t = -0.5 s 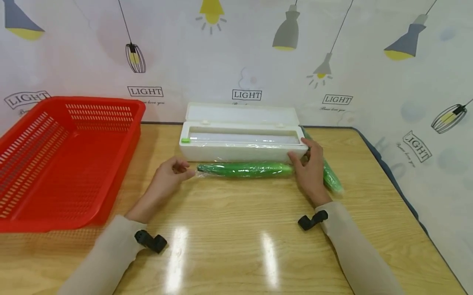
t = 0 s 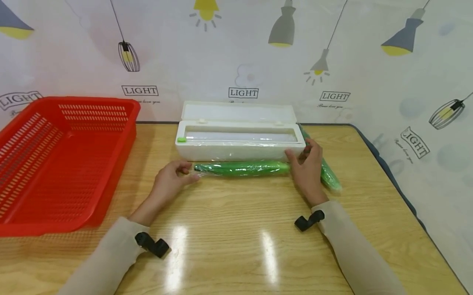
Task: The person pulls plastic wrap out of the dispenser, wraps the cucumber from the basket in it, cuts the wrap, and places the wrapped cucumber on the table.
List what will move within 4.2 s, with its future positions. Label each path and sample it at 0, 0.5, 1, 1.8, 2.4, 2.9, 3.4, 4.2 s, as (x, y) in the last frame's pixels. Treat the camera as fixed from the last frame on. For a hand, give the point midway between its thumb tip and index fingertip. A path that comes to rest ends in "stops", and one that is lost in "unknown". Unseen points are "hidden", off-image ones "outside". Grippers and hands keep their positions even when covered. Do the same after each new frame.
green cucumber in clear plastic wrap: (242, 168) (242, 169) (242, 168) (243, 169) (242, 181) (242, 197) stops
left hand: (198, 169) (200, 168) (202, 169) (199, 167) (197, 180) (193, 195) stops
right hand: (295, 144) (297, 144) (296, 145) (293, 147) (292, 152) (291, 167) (289, 173) (293, 174)

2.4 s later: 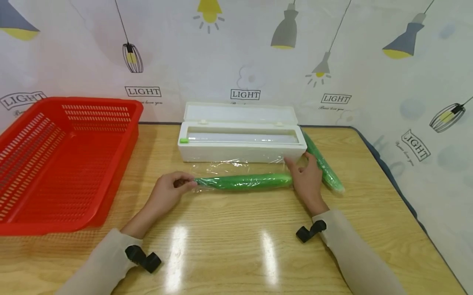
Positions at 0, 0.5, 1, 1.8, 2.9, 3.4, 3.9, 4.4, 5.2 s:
green cucumber in clear plastic wrap: (244, 182) (244, 198) stops
left hand: (199, 180) (195, 196) stops
right hand: (293, 154) (292, 169) (290, 174) (295, 176) (289, 193) (290, 192) (288, 194) stops

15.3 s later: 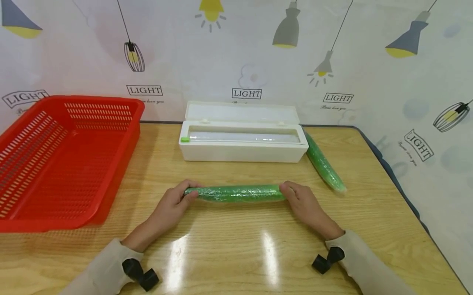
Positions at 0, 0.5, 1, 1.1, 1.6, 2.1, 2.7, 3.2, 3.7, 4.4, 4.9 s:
left hand: (203, 188) (199, 191) (208, 193) (206, 194) (196, 193) (209, 192) (203, 195) (203, 186) (202, 184) (195, 183) (198, 180)
right hand: (282, 190) (288, 191) (286, 190) (283, 189) (278, 193) (288, 193) (273, 188) (274, 186) (278, 182) (278, 182) (282, 185)

